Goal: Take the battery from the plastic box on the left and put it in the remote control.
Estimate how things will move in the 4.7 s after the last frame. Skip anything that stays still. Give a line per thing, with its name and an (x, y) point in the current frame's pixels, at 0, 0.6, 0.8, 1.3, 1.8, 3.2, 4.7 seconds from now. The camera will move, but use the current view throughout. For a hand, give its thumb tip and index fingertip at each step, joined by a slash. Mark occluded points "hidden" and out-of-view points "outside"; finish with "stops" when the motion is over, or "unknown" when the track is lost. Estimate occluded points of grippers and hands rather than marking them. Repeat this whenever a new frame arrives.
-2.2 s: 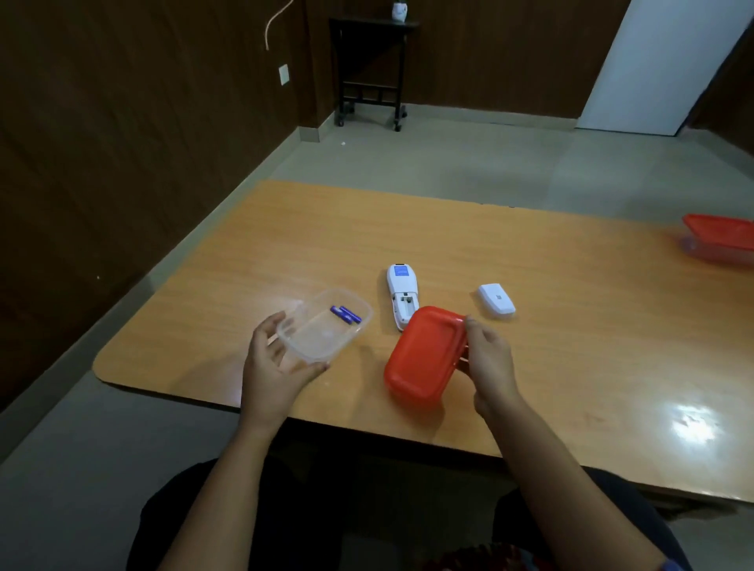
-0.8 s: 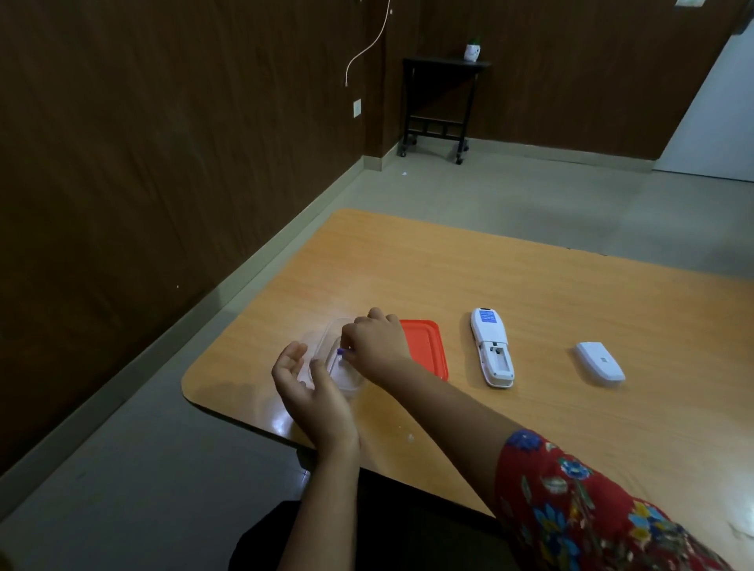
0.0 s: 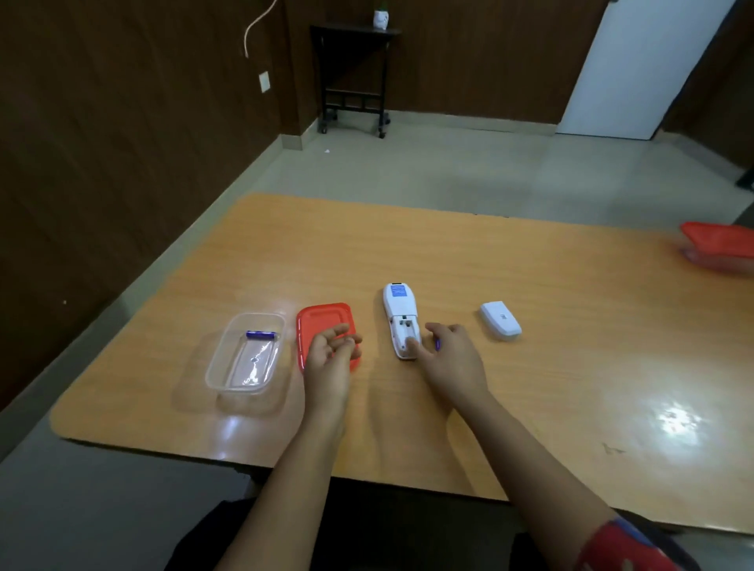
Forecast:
blue battery: (437, 343) (449, 360) (454, 367) (462, 352) (469, 343) (391, 371) (242, 344)
blue battery: (260, 336) (260, 336) (260, 336) (260, 336) (260, 336) (260, 336) (300, 316)
white remote control: (402, 319) (409, 312) (414, 327) (406, 338) (400, 340) (382, 342) (218, 320)
left hand: (349, 338)/(350, 323) (377, 311)/(399, 314) (391, 310)/(420, 318) (381, 319)/(420, 321) (380, 322)/(404, 320) (361, 328)/(389, 325) (186, 328)/(201, 309)
right hand: (410, 338)/(423, 330) (413, 334)/(421, 352) (420, 369)/(426, 351) (457, 348)/(447, 334) (463, 338)/(455, 340) (393, 383)/(385, 350) (306, 323)/(304, 318)

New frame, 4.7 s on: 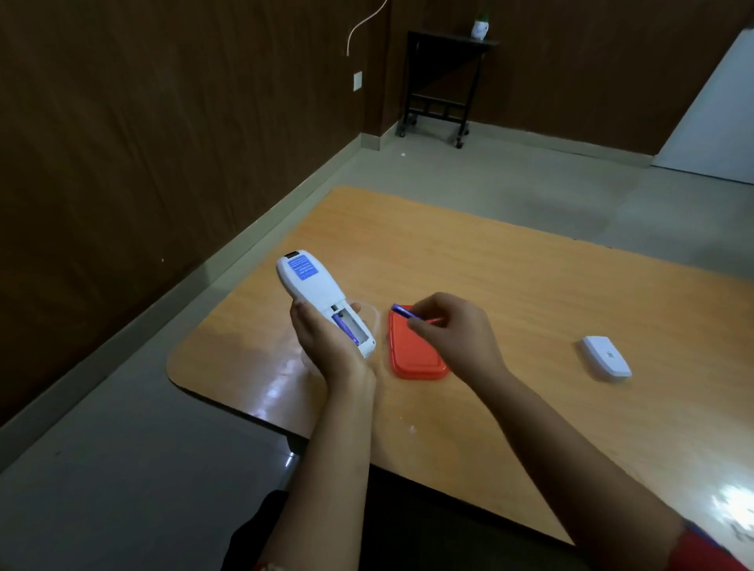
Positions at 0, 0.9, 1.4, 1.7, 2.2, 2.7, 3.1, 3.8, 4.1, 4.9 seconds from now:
blue battery: (345, 330) (466, 368) (488, 373) (492, 370) (499, 372) (505, 380) (498, 382) (514, 378) hidden hidden
blue battery: (405, 313) (555, 381) (599, 367) (552, 369) (536, 374) (530, 380) (518, 383) (534, 378) hidden hidden
white remote control: (326, 303) (469, 338) (490, 344) (494, 343) (501, 350) (511, 355) (497, 356) (504, 352) (512, 353) (511, 350)
white battery cover: (607, 357) (607, 357) (607, 357) (607, 357) (607, 357) (607, 357) (609, 355) (598, 342) (546, 389) (519, 376)
left hand: (301, 305)/(311, 289) (455, 319)/(478, 322) (476, 323)/(494, 322) (481, 319)/(511, 328) (488, 330)/(516, 334) (494, 337)/(523, 340) (485, 333)/(508, 333) (480, 318)/(510, 324) (486, 325)/(514, 326) (515, 353)/(511, 331)
right hand: (410, 321)/(409, 315) (551, 366)/(549, 362) (577, 365)/(564, 362) (546, 368)/(555, 368) (519, 386)/(517, 368) (517, 389)/(522, 380) (606, 352)/(621, 345) (608, 351)/(617, 327) (543, 405)/(552, 368) (537, 385)/(546, 359)

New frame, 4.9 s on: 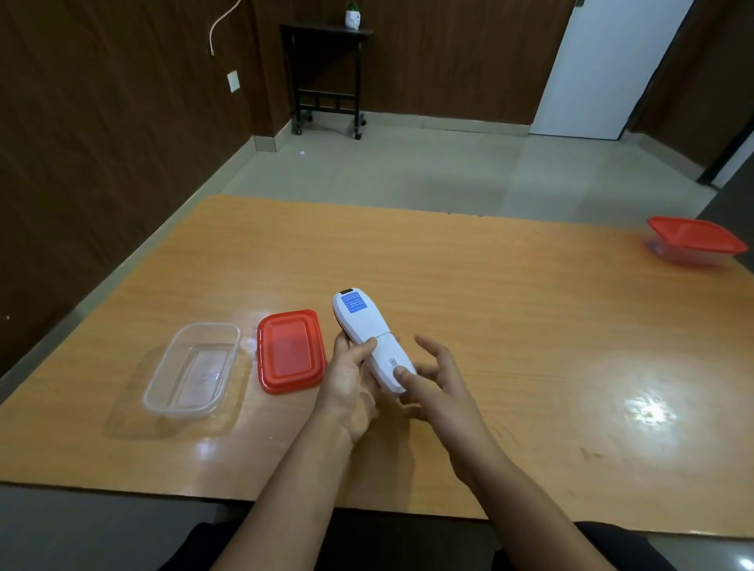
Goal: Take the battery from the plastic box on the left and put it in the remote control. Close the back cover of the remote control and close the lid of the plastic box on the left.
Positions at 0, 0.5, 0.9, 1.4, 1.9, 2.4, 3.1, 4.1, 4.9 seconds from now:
clear plastic box: (193, 371) (193, 371) (193, 371) (193, 371) (193, 371) (193, 371) (193, 371) (232, 389) (307, 425)
red plastic lid: (291, 351) (291, 351) (291, 351) (291, 351) (291, 351) (292, 341) (355, 378) (310, 381) (306, 388)
white remote control: (372, 339) (380, 341) (377, 337) (398, 338) (413, 349) (406, 362) (412, 377) stops
white battery cover: (390, 361) (396, 364) (394, 361) (411, 364) hidden hidden hidden hidden hidden
left hand: (377, 341)/(376, 319) (387, 345)/(379, 325) (382, 339)/(377, 323) (375, 326)/(394, 326) (379, 333)/(402, 336) (341, 359)/(304, 329) (314, 332)/(343, 356) (214, 344)/(214, 362) (260, 352)/(260, 368)
right hand: (394, 370)/(406, 340) (399, 375)/(401, 377) (396, 372)/(400, 376) (398, 378)/(407, 360) (410, 374)/(421, 362) (399, 382)/(428, 349) (403, 362)/(394, 347) (359, 369)/(359, 346) (349, 381)/(352, 332)

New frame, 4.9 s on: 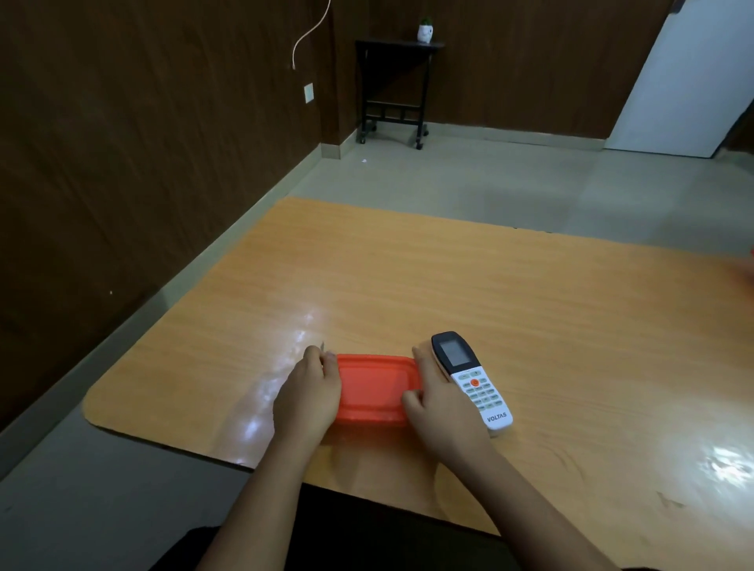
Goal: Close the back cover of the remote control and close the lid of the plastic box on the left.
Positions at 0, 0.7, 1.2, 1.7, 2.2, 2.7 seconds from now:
clear plastic box: (368, 421) (372, 426) hidden hidden hidden (165, 373)
red plastic lid: (371, 386) (374, 393) (304, 357) (171, 346) (169, 353) (169, 353)
left hand: (328, 347)/(325, 362) (335, 348)/(327, 350) (311, 387)/(284, 340) (197, 369)/(155, 337) (241, 364)/(196, 334) (419, 377)/(407, 347)
right hand: (410, 385)/(415, 338) (410, 383)/(415, 339) (431, 453)/(415, 414) (419, 469)/(402, 417) (417, 470)/(400, 418) (471, 410)/(497, 361)

